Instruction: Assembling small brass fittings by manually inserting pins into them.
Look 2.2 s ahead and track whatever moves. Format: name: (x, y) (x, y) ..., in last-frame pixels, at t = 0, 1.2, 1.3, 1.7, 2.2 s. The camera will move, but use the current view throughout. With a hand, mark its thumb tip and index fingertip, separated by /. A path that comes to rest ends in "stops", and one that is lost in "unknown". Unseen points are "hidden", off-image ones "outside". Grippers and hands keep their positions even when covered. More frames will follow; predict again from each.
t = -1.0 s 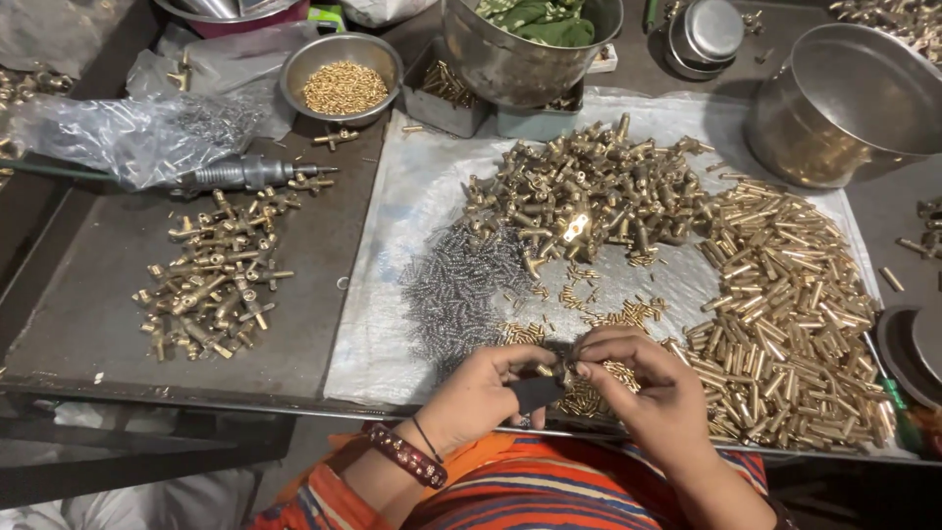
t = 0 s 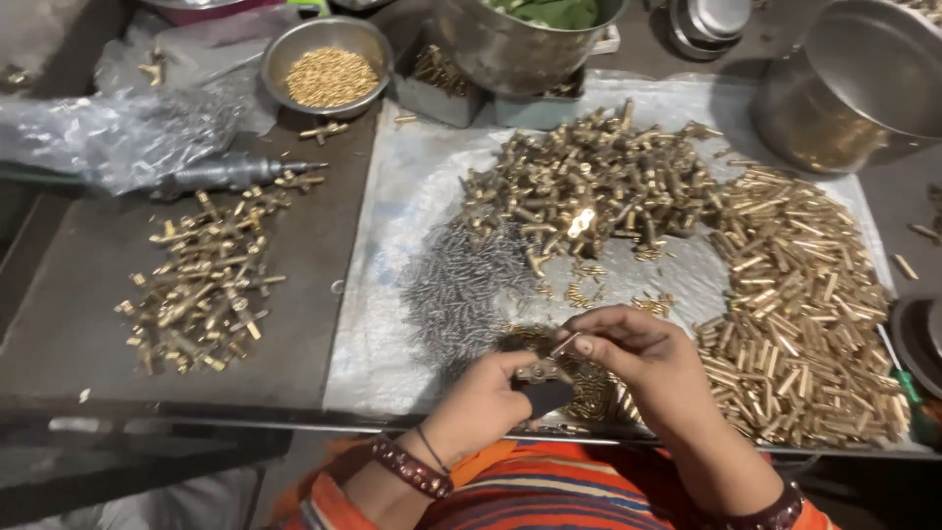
brass valve fitting: (543, 368) (522, 379) (522, 378) (514, 373) (511, 379)
left hand: (541, 403)/(569, 385) (525, 343)/(541, 380) (524, 344)/(543, 376) (507, 324)/(528, 363) (503, 333)/(515, 369)
right hand: (584, 344)/(577, 329) (586, 282)/(578, 267) (583, 286)/(576, 271) (554, 351)/(551, 333) (529, 375)/(529, 358)

